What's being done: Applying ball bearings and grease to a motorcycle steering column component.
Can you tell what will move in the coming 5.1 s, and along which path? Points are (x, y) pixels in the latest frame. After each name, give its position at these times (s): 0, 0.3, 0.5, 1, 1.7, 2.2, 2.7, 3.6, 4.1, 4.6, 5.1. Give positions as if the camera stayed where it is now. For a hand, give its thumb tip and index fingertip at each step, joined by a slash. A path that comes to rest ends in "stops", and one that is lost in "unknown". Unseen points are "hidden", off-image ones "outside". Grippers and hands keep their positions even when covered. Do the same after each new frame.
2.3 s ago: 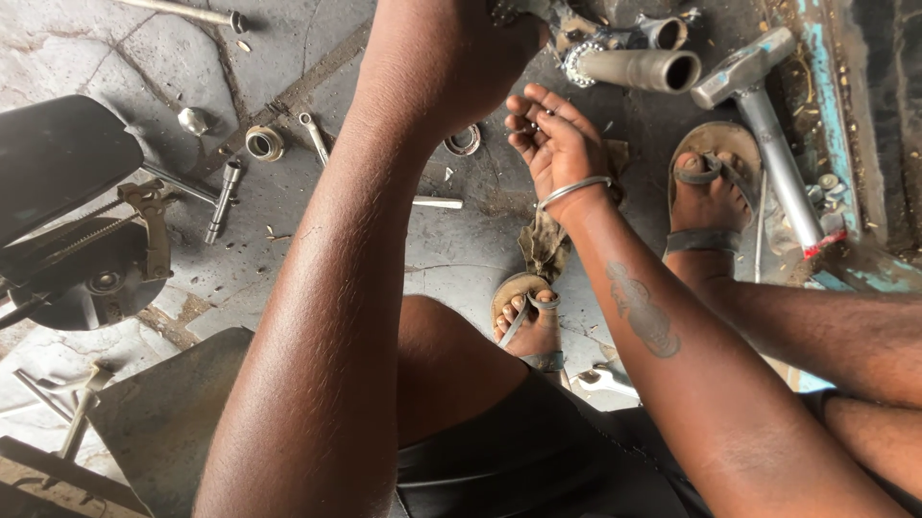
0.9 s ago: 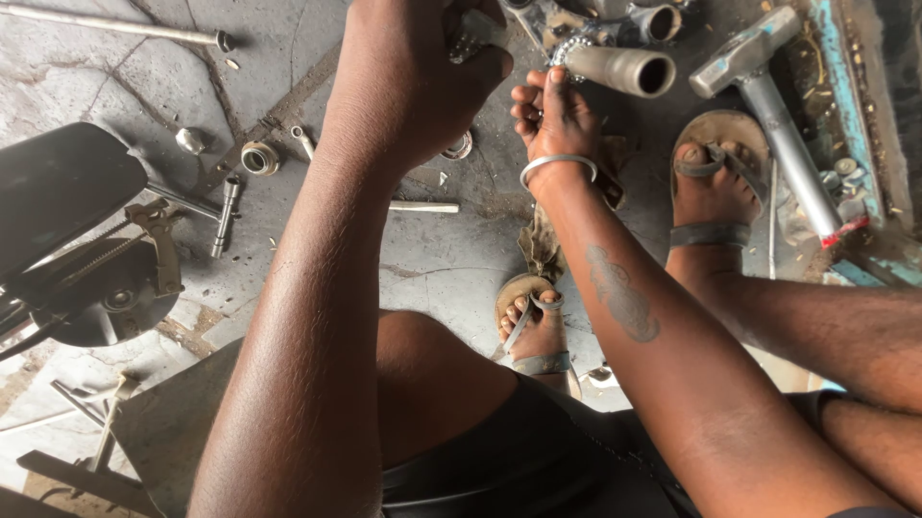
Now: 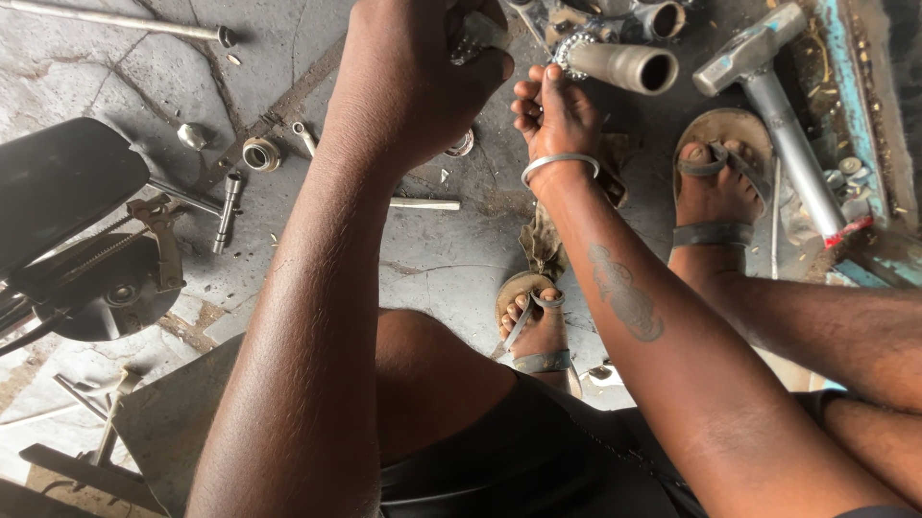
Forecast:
small clear packet of ball bearings: (471, 42) (472, 41) (472, 39) (475, 40) (473, 34) (488, 29) hidden hidden hidden hidden hidden
left hand: (490, 54)/(483, 19) (484, 58)/(480, 14) (489, 56)/(481, 17) (487, 61)/(473, 25) (498, 61)/(477, 15) (483, 48)/(476, 52) (520, 20)/(500, 15) (505, 68)/(501, 58) (490, 51)/(484, 41) (497, 50)/(492, 48) (502, 72)/(484, 77)
right hand: (553, 67)/(534, 74) (555, 63)/(533, 74) (555, 64)/(533, 74) (551, 62)/(532, 78) (531, 120)/(529, 89) (526, 112)/(515, 95) (515, 109)/(504, 115) (533, 90)/(523, 97) (550, 125)/(530, 114) (547, 119)/(533, 119) (552, 124)/(535, 118)

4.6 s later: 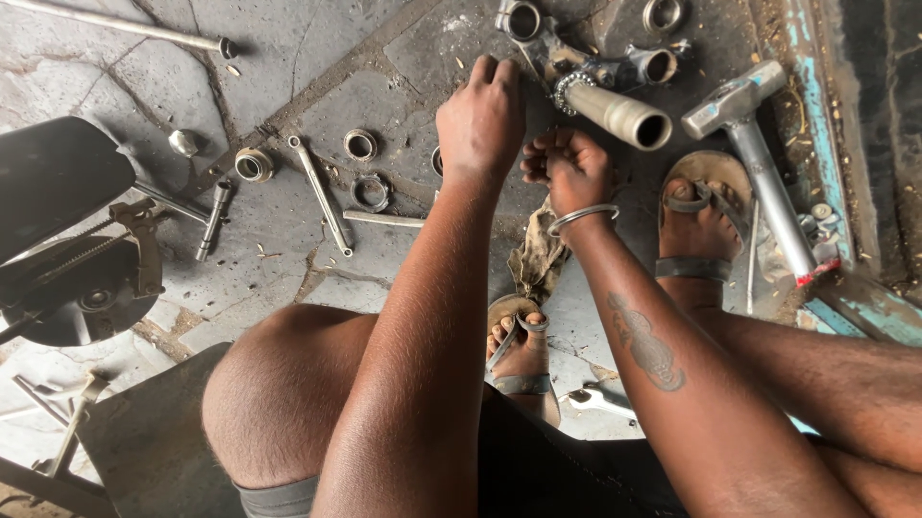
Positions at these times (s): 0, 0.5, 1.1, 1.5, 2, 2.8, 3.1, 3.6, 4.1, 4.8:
left hand: (515, 79)/(509, 76) (514, 99)/(497, 101) (507, 106)/(496, 105) (506, 103)/(500, 105) (506, 116)/(493, 107) (547, 173)/(543, 179) (495, 162)/(497, 172) (440, 160)/(439, 152) (399, 150)/(422, 145) (374, 173)/(355, 145)
right hand: (550, 146)/(539, 145) (554, 152)/(540, 145) (563, 147)/(554, 140) (586, 144)/(580, 131) (607, 138)/(604, 118) (592, 140)/(590, 130) (505, 186)/(506, 182) (551, 358)/(538, 333) (456, 480)/(460, 420) (459, 441)/(459, 398)

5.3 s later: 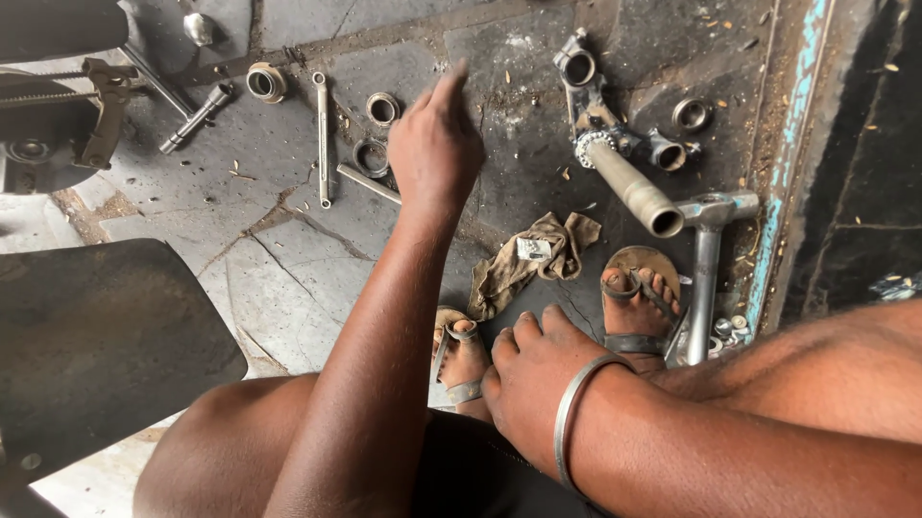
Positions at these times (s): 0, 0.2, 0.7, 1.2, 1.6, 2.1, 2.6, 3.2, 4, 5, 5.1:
left hand: (477, 100)/(461, 88) (483, 98)/(479, 93) (529, 112)/(522, 113) (490, 86)/(504, 50) (421, 67)/(413, 20) (404, 71)/(414, 38) (406, 63)/(398, 61) (397, 61)/(395, 45) (496, 169)/(497, 164) stops
right hand: (538, 432)/(514, 372) (543, 443)/(514, 384) (559, 450)/(532, 393) (581, 432)/(546, 376) (605, 446)/(566, 401) (613, 449)/(572, 400) (625, 449)/(578, 396) (617, 427)/(573, 375) (616, 422)/(578, 374) (627, 428)/(573, 372) (620, 424)/(572, 370)

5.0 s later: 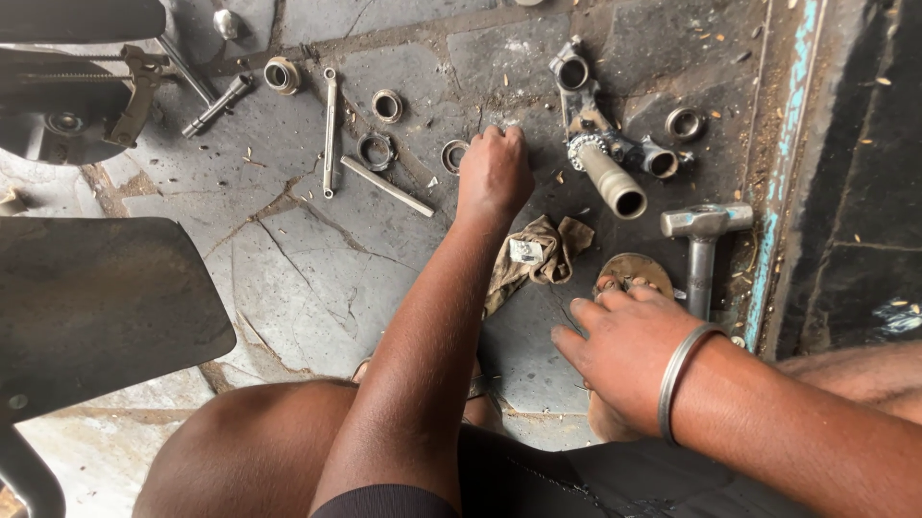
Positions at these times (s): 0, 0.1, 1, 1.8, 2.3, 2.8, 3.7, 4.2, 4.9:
left hand: (512, 159)/(510, 149) (511, 159)/(509, 148) (504, 153)/(504, 149) (479, 134)/(479, 136) (423, 102)/(425, 100) (425, 91)/(427, 95) (418, 94)/(418, 101) (415, 91)/(417, 105) (398, 73)/(407, 90)
right hand: (617, 392)/(569, 339) (611, 388)/(568, 338) (606, 346)/(589, 315) (540, 293)/(537, 284) (504, 258)/(505, 253) (502, 254)/(509, 252) (451, 211)/(444, 207) (419, 158)/(439, 190) (466, 109)/(432, 153)

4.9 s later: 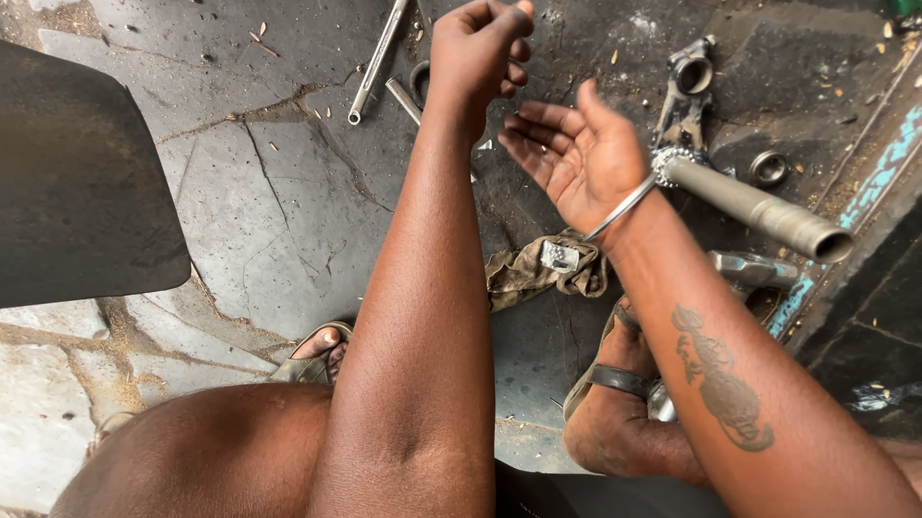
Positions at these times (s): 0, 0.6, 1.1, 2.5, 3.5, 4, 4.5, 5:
left hand: (526, 4)/(522, 28) (590, 96)/(598, 95) (597, 88)/(602, 88) (631, 59)/(648, 59) (636, 109)/(632, 103) (629, 112)/(626, 101) (619, 115)/(617, 103) (594, 105)/(583, 97)
right hand: (595, 78)/(524, 110) (548, 210)/(558, 215) (555, 217)/(564, 218) (564, 173)/(556, 150) (528, 203)/(528, 198) (529, 198)/(528, 189) (534, 193)/(537, 181) (591, 129)/(570, 129)

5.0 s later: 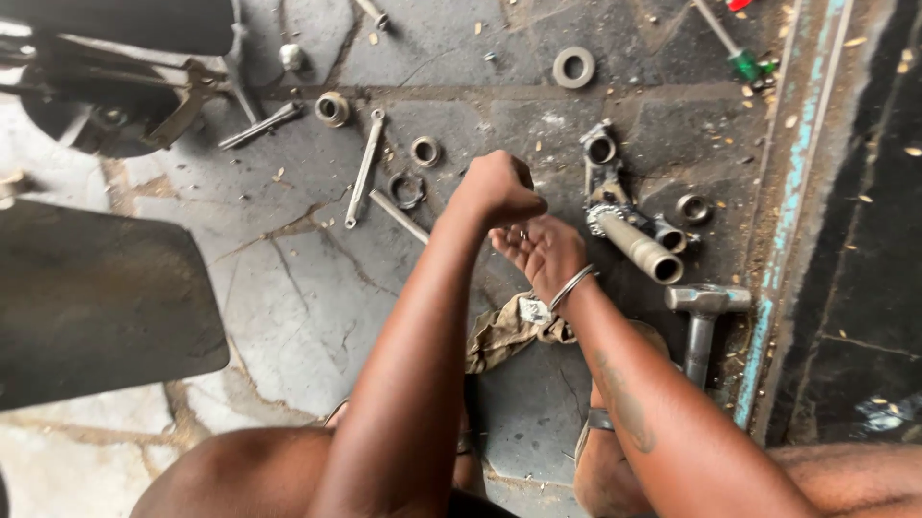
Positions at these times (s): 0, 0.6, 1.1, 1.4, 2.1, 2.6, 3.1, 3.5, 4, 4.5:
loose steel ball bearings: (523, 235) (473, 228) (487, 241) hidden hidden hidden hidden hidden hidden hidden
dirty beige rag with white label: (516, 328) (516, 328) (516, 328) (516, 328) (492, 317) (491, 311) (492, 310) (493, 311) (500, 312) (516, 306)
left hand: (528, 199)/(522, 193) (425, 169)/(423, 177) (412, 211)/(404, 220) (434, 201)/(440, 203) (449, 198)/(449, 192) (448, 195)/(451, 181) (444, 198)/(447, 190) (448, 194)/(454, 177) (461, 201)/(462, 182) (469, 206)/(462, 199)
right hand: (534, 216)/(516, 220) (491, 219)/(460, 198) (490, 227)/(467, 217) (526, 207)/(509, 220) (587, 306)/(577, 298) (568, 315)/(559, 309) (575, 301)/(570, 291) (574, 312)/(587, 286) (595, 295)/(586, 288) (596, 292)/(598, 281)

